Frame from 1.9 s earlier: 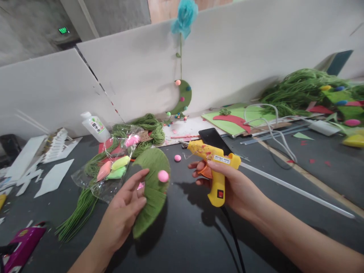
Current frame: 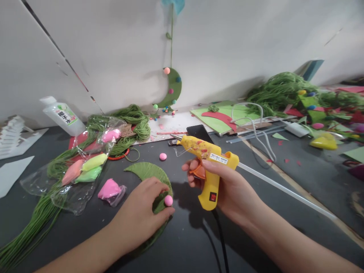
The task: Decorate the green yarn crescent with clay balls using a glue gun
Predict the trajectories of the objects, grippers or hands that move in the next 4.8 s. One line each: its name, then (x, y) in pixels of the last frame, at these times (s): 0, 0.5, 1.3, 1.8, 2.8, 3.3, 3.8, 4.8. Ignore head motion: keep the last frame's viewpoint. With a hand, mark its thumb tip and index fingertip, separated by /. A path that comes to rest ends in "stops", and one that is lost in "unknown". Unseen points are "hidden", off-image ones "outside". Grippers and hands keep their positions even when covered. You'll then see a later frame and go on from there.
yellow glue gun: (212, 158) (213, 158) (218, 158) (216, 160) (173, 235) (184, 224) hidden (193, 206)
pink clay ball: (163, 156) (163, 156) (164, 155) (135, 176) (110, 229) (103, 230) (105, 230) (126, 203)
left hand: (171, 205)/(170, 198) (171, 203)/(173, 203) (167, 156)/(169, 157) (135, 172)/(141, 168) (113, 225)/(121, 212) (108, 216)/(112, 227) (112, 225)/(115, 220) (127, 201)/(130, 192)
right hand: (200, 161)/(193, 166) (201, 162)/(194, 167) (204, 162)/(197, 168) (202, 165)/(196, 169) (156, 252)/(146, 250) (169, 248)/(166, 211) unknown

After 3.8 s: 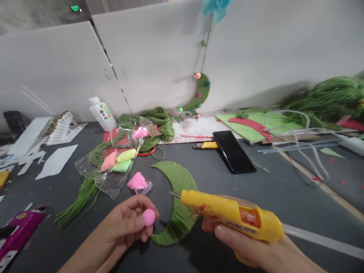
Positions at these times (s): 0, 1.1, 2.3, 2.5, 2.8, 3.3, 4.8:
yellow glue gun: hidden (242, 210) (236, 202) (239, 200) (248, 197) (256, 194) (236, 203)
pink clay ball: (148, 217) (165, 196) (166, 199) (171, 204) (189, 215) (200, 214) (173, 191)
left hand: (154, 214)/(154, 210) (164, 195)/(165, 187) (166, 198)/(167, 192) (172, 205)/(172, 199) (187, 221)/(190, 221) (198, 224)/(204, 213) (171, 190)/(174, 187)

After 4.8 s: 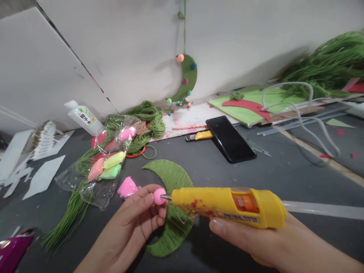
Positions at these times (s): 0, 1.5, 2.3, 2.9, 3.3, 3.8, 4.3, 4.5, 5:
green yarn crescent: (178, 212) (178, 212) (178, 212) (181, 203) (189, 213) (158, 180) (166, 187) (167, 188) (173, 194)
yellow glue gun: (230, 206) (249, 182) (249, 185) (223, 170) (218, 172) (227, 170) (231, 181) (234, 184) (236, 177)
pink clay ball: (160, 196) (189, 215) (191, 216) (192, 213) (204, 212) (185, 199) (197, 207) (199, 209) (204, 221)
left hand: (158, 195)/(161, 191) (189, 222)/(194, 212) (189, 229)/(198, 218) (174, 208)/(170, 205) (182, 204)/(175, 175) (152, 198)/(142, 164) (160, 211)/(144, 172) (160, 210)/(143, 170) (170, 215)/(153, 177)
right hand: (200, 215)/(189, 209) (221, 194)/(205, 173) (223, 199)/(203, 184) (208, 186)/(205, 180) (201, 183)/(201, 182) (206, 188)/(206, 175) (195, 209)/(206, 185) (197, 210)/(206, 193) (209, 196)/(207, 187)

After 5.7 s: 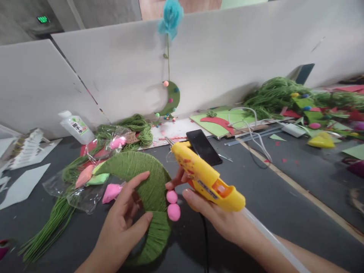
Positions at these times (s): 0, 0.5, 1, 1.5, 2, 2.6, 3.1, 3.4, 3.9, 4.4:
green yarn crescent: (154, 193) (152, 193) (146, 188) (133, 205) (163, 204) (150, 218) stops
yellow glue gun: (206, 178) (213, 178) (216, 169) (219, 162) (221, 161) (195, 159) (194, 158) (186, 168) (182, 169) (181, 167)
pink clay ball: (174, 212) (171, 207) (161, 194) (138, 188) (174, 220) (167, 217) stops
small bag of pink clay: (112, 193) (112, 193) (112, 193) (112, 193) (112, 193) (115, 190) (126, 188) (122, 187) (121, 193) (133, 192)
left hand: (153, 205)/(145, 175) (151, 201)/(140, 171) (145, 193)/(131, 165) (132, 190)/(140, 169) (158, 215)/(161, 182) (100, 190)/(107, 190) (104, 200)/(120, 180) (109, 195)/(116, 180) (114, 201)/(114, 188) (137, 201)/(139, 188)

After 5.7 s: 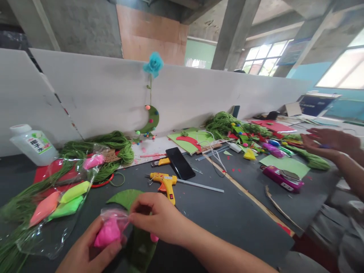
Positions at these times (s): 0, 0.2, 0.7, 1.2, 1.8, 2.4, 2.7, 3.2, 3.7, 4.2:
small bag of pink clay: (110, 231) (115, 233) (114, 239) (111, 264) (118, 220) (125, 174) stops
small bag of salmon clay: (45, 208) (45, 208) (45, 208) (45, 208) (45, 208) (50, 201) (48, 184) (99, 232) (98, 241) (107, 224)
left hand: (118, 231)/(122, 220) (117, 225)/(126, 221) (117, 238)/(130, 226) (112, 231)/(113, 243) (84, 208)/(99, 205) (46, 208)/(54, 200) (32, 192)/(43, 185) (91, 222)/(93, 228) (102, 223)/(107, 214) (107, 217)/(106, 238)
right hand: (128, 220)/(133, 221) (130, 218)/(135, 219) (125, 221)/(132, 230) (118, 240)/(124, 243) (121, 199)/(126, 203) (127, 163)/(128, 164) (128, 163)/(128, 160) (103, 217)/(99, 225) (117, 225)/(105, 237) (112, 223)/(115, 231)

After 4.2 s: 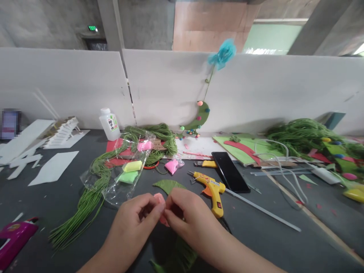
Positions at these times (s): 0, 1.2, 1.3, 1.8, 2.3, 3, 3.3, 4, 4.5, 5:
small bag of salmon clay: (161, 208) (162, 194) (162, 193) (164, 213) (156, 214) (154, 215) (157, 210) (157, 217) (157, 225) (148, 200)
left hand: (166, 203)/(162, 222) (165, 202)/(163, 219) (165, 202)/(164, 218) (157, 208)/(150, 222) (169, 226)/(158, 189) (162, 221)/(157, 200) (156, 213)/(159, 207) (156, 224)/(161, 221) (161, 230)/(169, 230) (152, 205)/(152, 203)
right hand: (166, 209)/(170, 219) (166, 205)/(168, 215) (165, 205)/(167, 214) (173, 204)/(177, 209) (169, 208)/(172, 214) (170, 207)/(174, 207) (171, 207)/(160, 205) (168, 220)/(166, 214) (168, 226)/(166, 229) (184, 172)/(182, 177)

